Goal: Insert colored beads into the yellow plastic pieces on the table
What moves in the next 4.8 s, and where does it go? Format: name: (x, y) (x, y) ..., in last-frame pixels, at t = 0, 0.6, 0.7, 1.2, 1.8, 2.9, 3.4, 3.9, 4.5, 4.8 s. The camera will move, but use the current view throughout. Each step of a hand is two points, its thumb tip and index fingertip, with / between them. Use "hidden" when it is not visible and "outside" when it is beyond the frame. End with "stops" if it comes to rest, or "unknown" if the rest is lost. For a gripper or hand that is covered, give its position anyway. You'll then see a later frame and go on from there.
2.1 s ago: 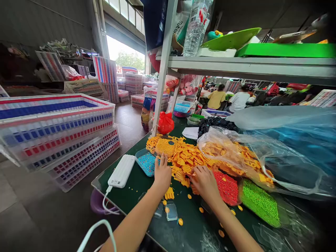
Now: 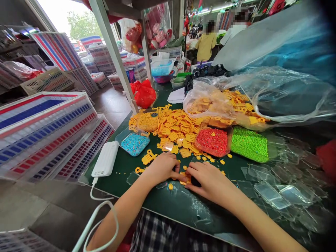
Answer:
clear tray of blue beads: (133, 143) (135, 142) (135, 143) (145, 143) (149, 144) stops
clear square plastic cover: (146, 183) (146, 183) (146, 183) (146, 183) (146, 183) (146, 183) (146, 183) (146, 184) (142, 187) (133, 180)
left hand: (187, 179)/(177, 174) (126, 140)/(128, 136) (126, 142)/(129, 137) (134, 146)/(142, 141) (141, 145)/(141, 147) (153, 164)/(154, 162) (155, 152)/(155, 150) (146, 173)/(145, 166) (139, 195)/(144, 190) (126, 187)/(130, 182)
right hand: (186, 185)/(189, 180) (184, 186)/(187, 178) (184, 184)/(188, 178) (186, 181)/(187, 179) (186, 172)/(185, 169) (184, 177)/(182, 176) (184, 178)/(183, 177) (185, 179)/(184, 179) (183, 180)/(182, 180) (182, 181)/(182, 180)

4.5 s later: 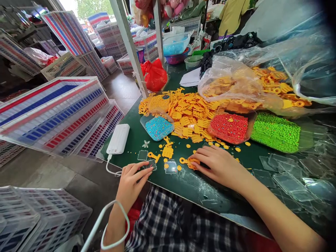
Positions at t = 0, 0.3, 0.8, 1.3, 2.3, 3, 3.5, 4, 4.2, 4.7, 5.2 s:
clear square plastic cover: (171, 167) (171, 167) (171, 167) (171, 167) (175, 163) (180, 167) (205, 145) (239, 158) (252, 163) (247, 166) (246, 167)
clear square plastic cover: (151, 165) (142, 159) (142, 157) (146, 161) (146, 155) (144, 154) stops
left hand: (148, 171)/(153, 168) (136, 164)/(140, 160) (142, 163)/(139, 152) (145, 166)/(137, 149) (160, 167)/(159, 157) (171, 167)/(166, 158) (173, 166)/(169, 156) (175, 167)/(174, 155) (175, 165)/(175, 153) (172, 159)/(176, 156) (170, 157)/(174, 156)
right hand: (192, 162)/(191, 162) (191, 162)/(190, 162) (186, 165)/(181, 159) (173, 172)/(172, 161) (174, 171)/(180, 159) (179, 178)/(185, 161) (208, 150)/(213, 144) unknown

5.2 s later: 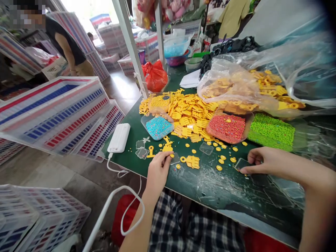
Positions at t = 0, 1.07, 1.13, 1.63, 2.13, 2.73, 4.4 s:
clear square plastic cover: (243, 166) (253, 162) (253, 162) hidden hidden hidden hidden
clear square plastic cover: (173, 158) (174, 157) (188, 165) (214, 169) hidden hidden hidden
clear square plastic cover: (142, 153) (142, 153) (142, 153) (142, 153) (136, 136) hidden hidden
left hand: (169, 156)/(174, 154) (170, 155)/(174, 153) (182, 160)/(187, 158) (188, 158)/(193, 156) (141, 135)/(138, 131) (155, 128)/(153, 126) (153, 136)/(155, 135)
right hand: (237, 167)/(252, 167) (236, 150)/(263, 161) (239, 143)/(259, 154) (208, 164)/(217, 172) (239, 151)/(248, 155) (230, 141)/(239, 149) unknown

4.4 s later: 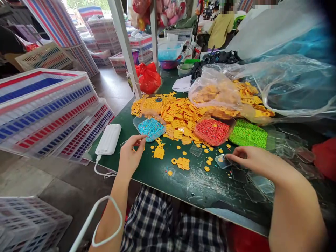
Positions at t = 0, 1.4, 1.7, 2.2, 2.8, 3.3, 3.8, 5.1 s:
left hand: (145, 138)/(147, 137) (182, 159)/(179, 158) (181, 157)/(179, 153) (142, 126)/(139, 127) (145, 130)/(142, 130) (183, 151)/(181, 150) (187, 155)/(184, 156) (188, 154)/(185, 156)

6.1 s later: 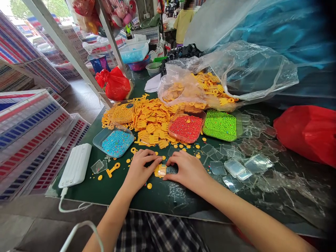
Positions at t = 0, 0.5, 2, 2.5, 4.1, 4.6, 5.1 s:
left hand: (161, 159)/(163, 160) (165, 167)/(168, 168) (154, 153)/(154, 154) (113, 135)/(113, 136) (116, 116)/(113, 115) (118, 111)/(115, 111) (165, 156)/(166, 159)
right hand: (163, 178)/(167, 168) (170, 161)/(168, 161) (169, 171)/(165, 172) (164, 177)/(161, 168) (164, 179)/(166, 170) (164, 180)/(166, 170) (164, 182)/(168, 171)

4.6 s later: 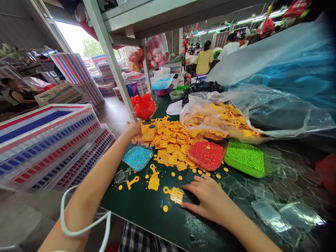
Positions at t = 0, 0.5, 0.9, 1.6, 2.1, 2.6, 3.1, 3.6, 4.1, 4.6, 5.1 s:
left hand: (145, 128)/(142, 127) (186, 178)/(186, 181) (180, 192)/(183, 192) (180, 194)/(186, 192) (179, 187)/(180, 187) (163, 159)/(163, 160) (152, 127)/(147, 132) (220, 149)/(218, 148) (224, 148)/(219, 148) (182, 190)/(180, 192) (182, 197)/(184, 195)
right hand: (181, 204)/(184, 193) (182, 205)/(186, 195) (181, 204)/(189, 199) (181, 205)/(189, 200) (181, 204)/(189, 200) (181, 204)/(188, 200) (179, 202)/(192, 198) (177, 197)/(191, 193) (181, 199)/(189, 192) (181, 204)/(186, 199) (180, 204)/(191, 202)

